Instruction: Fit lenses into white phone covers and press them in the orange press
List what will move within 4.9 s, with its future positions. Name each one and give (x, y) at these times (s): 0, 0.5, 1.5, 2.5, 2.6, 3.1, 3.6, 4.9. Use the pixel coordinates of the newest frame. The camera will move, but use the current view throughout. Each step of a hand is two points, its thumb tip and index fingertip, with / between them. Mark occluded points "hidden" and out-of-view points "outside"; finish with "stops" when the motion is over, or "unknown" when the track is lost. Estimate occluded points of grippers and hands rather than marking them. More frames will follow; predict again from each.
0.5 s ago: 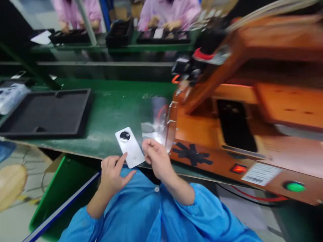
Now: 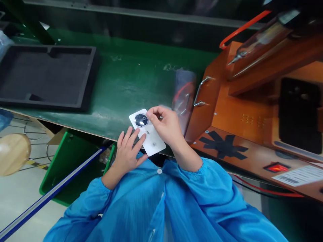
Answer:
white phone cover: (147, 132) (149, 132) (147, 132) (146, 136) (143, 136) (171, 155) outside (311, 103)
left hand: (149, 152)/(145, 136) (146, 146)/(148, 136) (145, 145)/(148, 136) (139, 145)/(141, 141) (136, 143)/(140, 141) (154, 153)/(163, 146) unknown
right hand: (147, 113)/(147, 117) (143, 114)/(146, 119) (145, 116)/(146, 120) (141, 164)/(143, 139) (145, 164)/(144, 145) (196, 181)/(189, 171) outside (317, 136)/(301, 109)

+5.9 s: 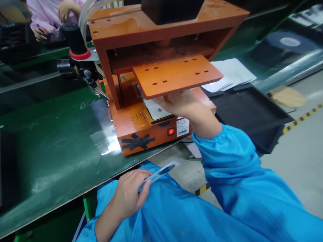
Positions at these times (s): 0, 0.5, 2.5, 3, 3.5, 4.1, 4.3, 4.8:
white phone cover: (158, 175) (158, 164) (314, 57) (202, 74) (198, 76) hidden hidden hidden
small clear plastic film sheet: (103, 143) (103, 143) (103, 143) (103, 143) (103, 143) (106, 145) (96, 150) (93, 152)
left hand: (149, 181)/(150, 181) (145, 173)/(147, 171) unknown

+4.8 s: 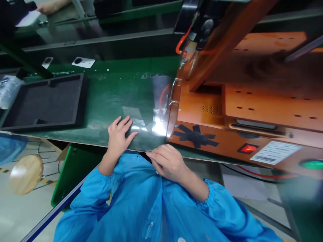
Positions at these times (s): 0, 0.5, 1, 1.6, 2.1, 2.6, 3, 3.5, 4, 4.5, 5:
white phone cover: (83, 63) (83, 63) (83, 63) (83, 63) (83, 63) (94, 54) (105, 76) (121, 136) (124, 135) stops
small clear plastic film sheet: (134, 118) (139, 117) (136, 116) (148, 120) (148, 113) stops
left hand: (134, 132)/(132, 122) (131, 130)/(132, 130) (132, 131)/(135, 132) (141, 137)/(145, 119) (115, 74)/(114, 71) (103, 64)/(100, 64) (96, 89)/(101, 79) (141, 160)/(134, 143) (145, 155)/(137, 140) stops
right hand: (151, 155)/(147, 154) (135, 130)/(134, 131) (135, 130)/(136, 133) (144, 155)/(141, 156) (144, 154)/(140, 155) (145, 151)/(143, 153) (145, 144)/(144, 148) (128, 121)/(130, 125) stops

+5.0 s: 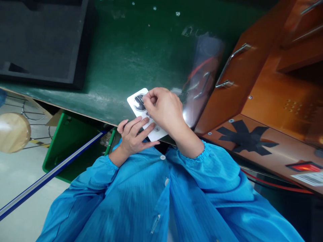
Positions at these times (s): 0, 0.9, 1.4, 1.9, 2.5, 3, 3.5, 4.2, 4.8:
white phone cover: hidden hidden hidden hidden outside (247, 183) (253, 196) (235, 159) (252, 170)
white phone cover: (147, 115) (146, 115) (169, 136) outside outside outside outside outside outside
left hand: (158, 142)/(153, 124) (158, 142)/(153, 124) (158, 139)/(173, 131) unknown
right hand: (146, 98)/(147, 103) (164, 116)/(155, 100) (194, 160)/(181, 141) outside outside outside outside outside outside

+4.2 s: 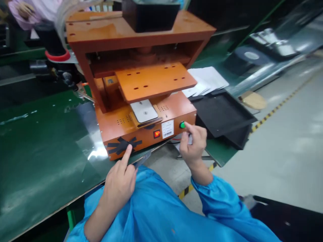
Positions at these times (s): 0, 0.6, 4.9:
white phone cover: (141, 160) (133, 165) (176, 81)
right hand: (185, 133)/(185, 120) (179, 142)/(177, 134) unknown

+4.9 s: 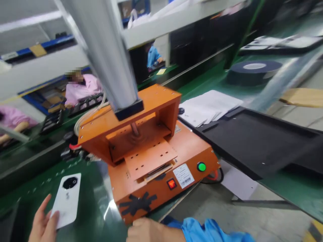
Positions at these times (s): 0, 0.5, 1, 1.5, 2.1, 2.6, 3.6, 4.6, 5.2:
white phone cover: hidden (78, 229) (79, 229) (79, 229) (79, 229) (79, 229) (102, 241) (103, 241) outside
small clear plastic film sheet: (107, 207) (107, 207) (107, 207) (102, 207) (98, 212) (105, 217) hidden hidden hidden

